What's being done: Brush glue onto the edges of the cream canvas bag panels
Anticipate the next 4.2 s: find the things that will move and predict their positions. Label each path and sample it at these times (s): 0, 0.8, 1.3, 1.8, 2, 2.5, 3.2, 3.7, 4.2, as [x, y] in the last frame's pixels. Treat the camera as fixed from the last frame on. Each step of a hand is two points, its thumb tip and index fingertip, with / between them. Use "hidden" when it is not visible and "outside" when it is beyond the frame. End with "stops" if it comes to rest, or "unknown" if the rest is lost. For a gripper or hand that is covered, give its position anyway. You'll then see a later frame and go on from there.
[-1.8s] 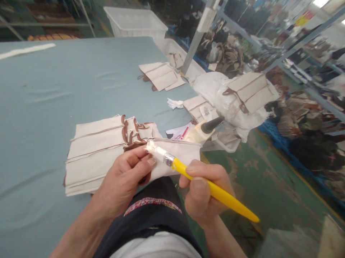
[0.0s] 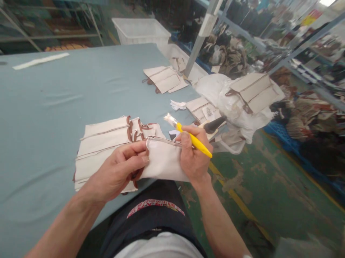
yellow-handled glue brush: [189, 136] [205, 160] [201, 172] [211, 164] [231, 157] [220, 164] [225, 158] [218, 172] [212, 158]
cream canvas bag with brown lining: [164, 160] [161, 155] [161, 155] [163, 155] [164, 154] [168, 153] [169, 156] [166, 157] [166, 156]
right hand: [186, 132]/[181, 130] [196, 154]/[191, 153] [193, 164]/[187, 164] [214, 157]/[203, 161] [240, 148]/[226, 157] [211, 155]/[206, 167] [220, 150]/[214, 163] [228, 159]/[217, 172] [221, 147]/[209, 157]

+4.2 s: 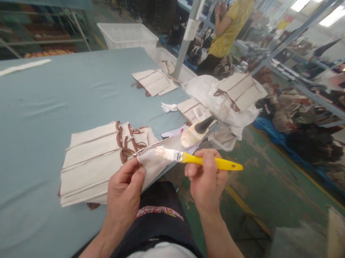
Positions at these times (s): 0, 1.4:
yellow-handled glue brush: [198, 160] [194, 150]
cream canvas bag with brown lining: [155, 161] [164, 168]
left hand: [143, 167]/[150, 160] [143, 165]/[151, 172]
right hand: [205, 149]/[196, 159] [181, 160]/[178, 152]

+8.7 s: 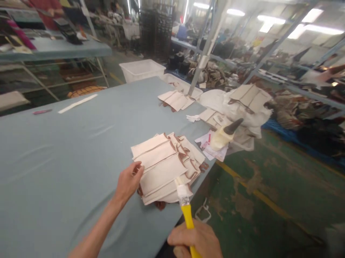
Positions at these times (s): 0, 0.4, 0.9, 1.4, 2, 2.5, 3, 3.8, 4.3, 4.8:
yellow-handled glue brush: [188, 219] [234, 206] [220, 204] [142, 185] [129, 216] [177, 164] [198, 168] [211, 207] [261, 229] [250, 236]
cream canvas bag with brown lining: [161, 171] [165, 167] [163, 172] [114, 217] outside [185, 230] [180, 213] [182, 220] [183, 212] [179, 208]
left hand: [146, 167]/[145, 167] [179, 147]/[170, 143] [162, 149]/[160, 153] [96, 205]/[105, 192] [94, 240]/[111, 208] [171, 222]/[163, 241] [175, 250]/[182, 219] [185, 226]/[184, 244] [175, 236]/[186, 255] [173, 229]/[182, 251]
right hand: [188, 232]/[183, 236] [224, 213]/[218, 216] [206, 204]/[204, 203] [107, 220]/[111, 206] [107, 225]/[113, 232] [170, 173]/[162, 170] [195, 175]/[185, 173] [220, 220]/[194, 201] [254, 218]/[236, 227] [234, 233]/[221, 236]

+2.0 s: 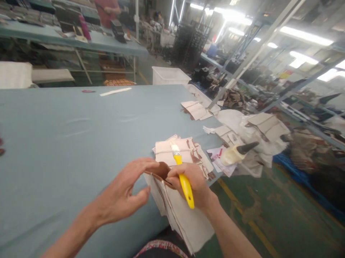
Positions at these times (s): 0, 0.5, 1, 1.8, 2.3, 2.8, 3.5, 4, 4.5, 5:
yellow-handled glue brush: [183, 176] [212, 155] [220, 167] [229, 195] [272, 209] [261, 215] [247, 206] [241, 195] [258, 190] [243, 186]
cream canvas bag with brown lining: [178, 208] [212, 200] [192, 201] [200, 202] [200, 197] [196, 195] [198, 195] [197, 195] [208, 196] [207, 196]
left hand: [145, 189]/[156, 173] [202, 193]/[196, 202] [189, 223]/[195, 205] [202, 207]/[199, 220] [196, 209]/[204, 223] [194, 205]/[201, 220] [194, 205]/[204, 219] [195, 206]/[204, 223] [212, 190]/[202, 199] [213, 192]/[200, 199]
right hand: [168, 176]/[170, 182] [212, 157]/[197, 158] [219, 170]/[208, 168] [237, 204]/[215, 189] [268, 201]/[252, 207] [250, 210]/[237, 213] [243, 196]/[234, 208] [241, 183]/[236, 200] [252, 182]/[238, 190] [237, 185]/[227, 191]

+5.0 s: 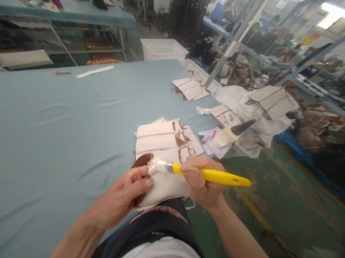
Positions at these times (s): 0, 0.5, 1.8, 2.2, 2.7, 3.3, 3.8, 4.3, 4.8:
yellow-handled glue brush: [198, 173] [197, 168] [215, 160] [190, 208] [177, 208] [200, 165] [207, 185] [187, 154] [188, 140]
cream canvas bag with brown lining: [163, 183] [166, 188] [162, 179] [162, 176] [163, 175] [164, 178] [167, 191] [162, 183] [160, 179]
left hand: [159, 180]/[154, 186] [155, 179]/[147, 185] [152, 184]/[151, 198] [154, 188]/[158, 197] [157, 183]/[157, 197] [162, 178]/[162, 181] [164, 178]/[161, 180] [157, 169]/[155, 174] [150, 182]/[151, 192]
right hand: [188, 171]/[180, 178] [185, 167]/[174, 174] [203, 153]/[193, 153] [179, 200]/[171, 203] [176, 202]/[167, 205] [177, 162]/[177, 172] [182, 170]/[181, 182] [182, 149]/[177, 149] [183, 138]/[178, 138]

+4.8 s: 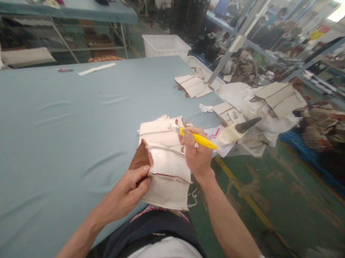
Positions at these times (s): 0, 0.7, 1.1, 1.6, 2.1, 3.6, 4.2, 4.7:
yellow-handled glue brush: [193, 136] [181, 201] [207, 175] [202, 164] [177, 155] hidden hidden [228, 167]
cream canvas bag with brown lining: [164, 176] [166, 168] [170, 180] [171, 191] [166, 187] [175, 166] [180, 186] [177, 177]
left hand: [154, 178]/[156, 189] [153, 178]/[153, 192] [162, 179]/[166, 180] [158, 179]/[159, 185] [159, 173]/[161, 177] [172, 182]/[172, 193] [166, 177]/[157, 184] [165, 171]/[166, 171]
right hand: [188, 134]/[183, 134] [167, 190]/[164, 195] [194, 170]/[185, 178] [180, 159]/[177, 169] [174, 151]/[167, 152] unknown

